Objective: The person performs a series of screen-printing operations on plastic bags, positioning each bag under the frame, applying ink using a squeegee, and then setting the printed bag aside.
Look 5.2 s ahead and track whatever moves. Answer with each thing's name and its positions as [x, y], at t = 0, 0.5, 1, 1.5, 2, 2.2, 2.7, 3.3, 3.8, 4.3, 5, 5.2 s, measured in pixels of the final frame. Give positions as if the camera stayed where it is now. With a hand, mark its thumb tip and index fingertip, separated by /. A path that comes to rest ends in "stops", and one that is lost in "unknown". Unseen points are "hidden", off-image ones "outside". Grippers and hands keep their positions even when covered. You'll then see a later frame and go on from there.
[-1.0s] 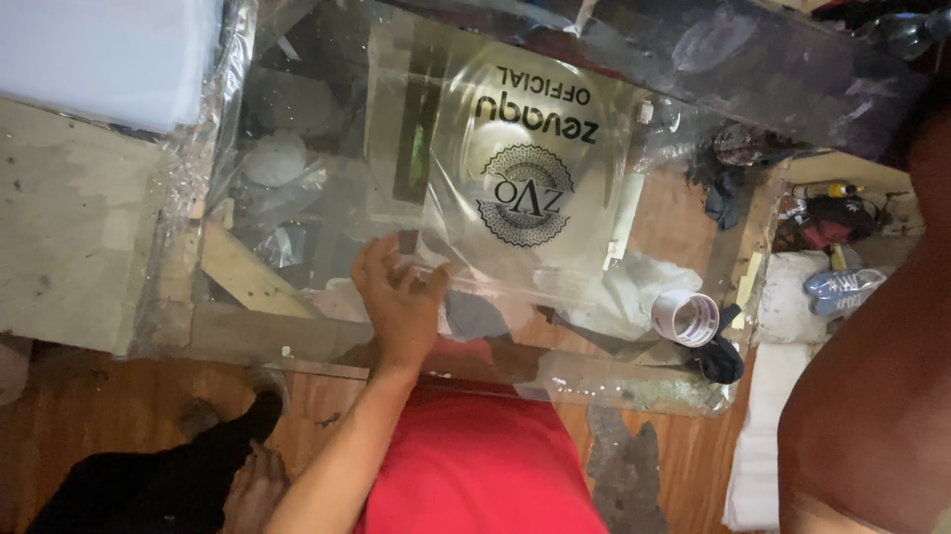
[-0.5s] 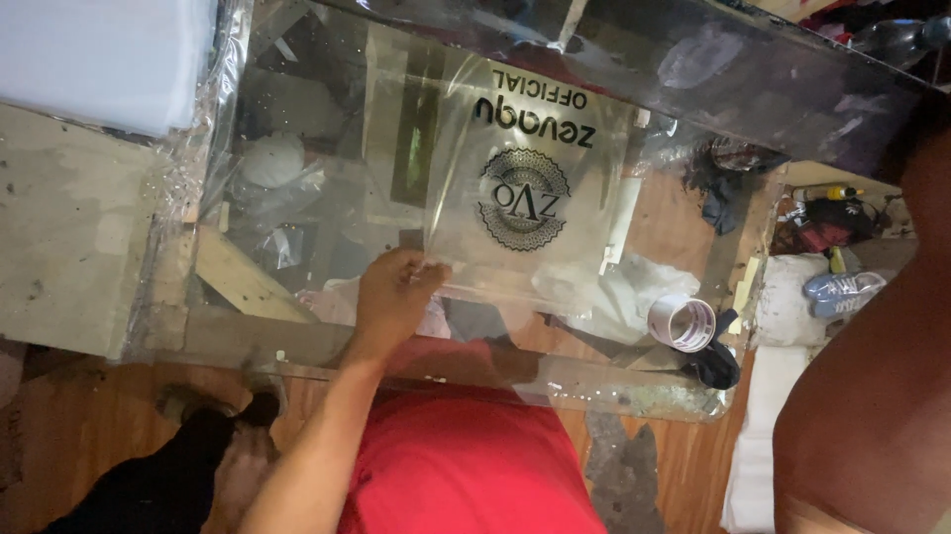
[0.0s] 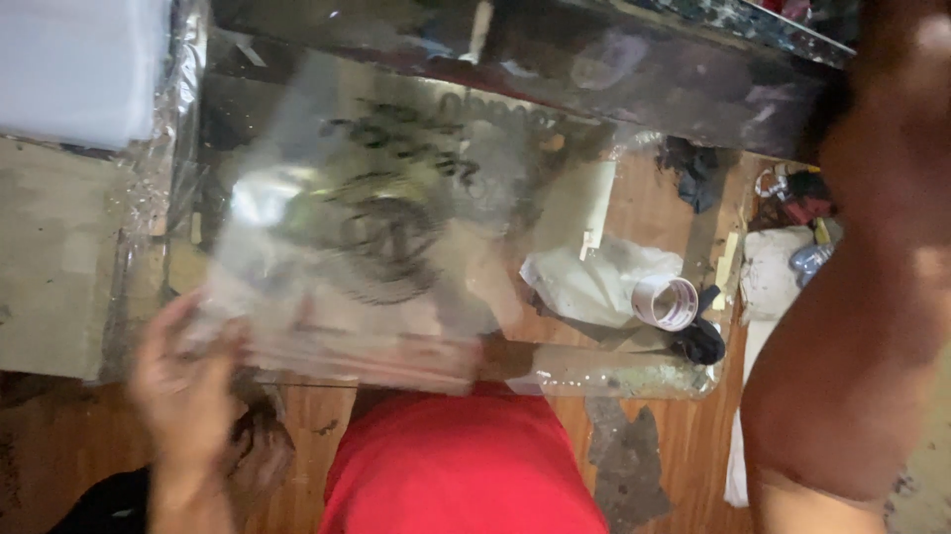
clear plastic bag with black logo: [371, 223] [236, 257] [47, 482] hidden hidden hidden hidden hidden hidden hidden hidden hidden
paint-stained screen-printing frame: [580, 44] [538, 90] [525, 143] [520, 150] [516, 146] [516, 146] [516, 137] [513, 141] [512, 127] [514, 125] [512, 131] [505, 131]
wooden-handled squeegee: hidden [689, 128] [605, 264] [605, 64] outside outside outside outside [542, 218] [547, 218] [552, 106] [542, 248]
left hand: [240, 326]/[200, 295] [233, 374]/[134, 367] [447, 344]/[419, 343] [431, 331]/[409, 353] [434, 323]/[417, 345] [433, 322]/[423, 325] [432, 318]/[411, 345] [430, 327]/[416, 330] [427, 319]/[397, 351] [424, 328]/[400, 350] [425, 311]/[399, 343] [425, 310]/[417, 329]
right hand: [879, 67]/[865, 24] [746, 183]/[790, 122] [625, 283]/[605, 240] [605, 90]/[601, 40] outside [561, 6]/outside outside [554, 10]/outside [539, 221]/[527, 198] [552, 230]/[534, 197] [559, 135]/[543, 80] [553, 268]/[526, 223]

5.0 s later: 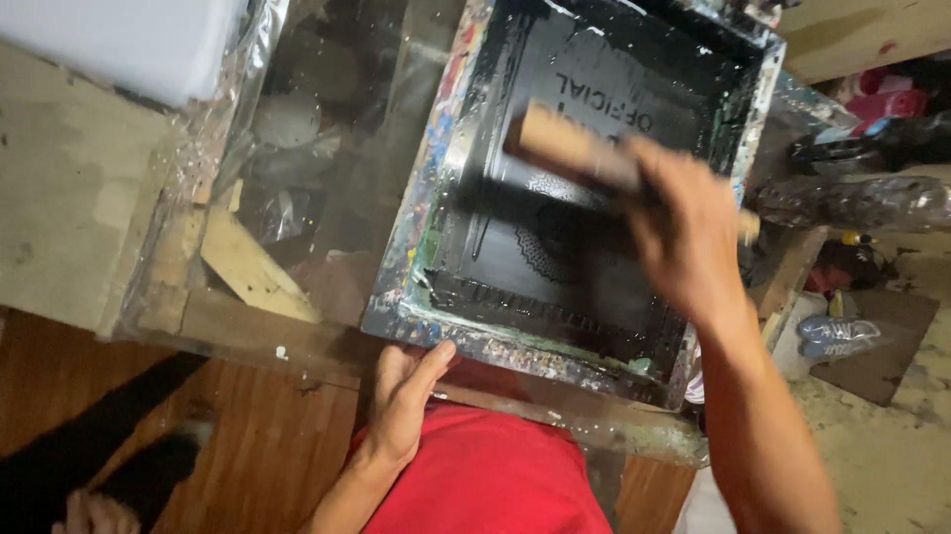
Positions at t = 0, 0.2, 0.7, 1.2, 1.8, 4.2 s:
paint-stained screen-printing frame: [576, 181] [571, 182] [568, 183] [553, 179] [640, 191] [861, 196]
wooden-handled squeegee: [632, 175] [582, 313] [589, 235] [646, 25] [681, 346] outside
left hand: [445, 347]/[412, 374] [446, 348]/[434, 367] [442, 354]/[441, 341] [434, 353]/[413, 373] [482, 371]/[483, 348] [290, 382]/[380, 375]
right hand: [630, 205]/[630, 147] [587, 334]/[572, 286] [588, 239]/[582, 199] [636, 61]/outside [706, 370]/[720, 335] outside

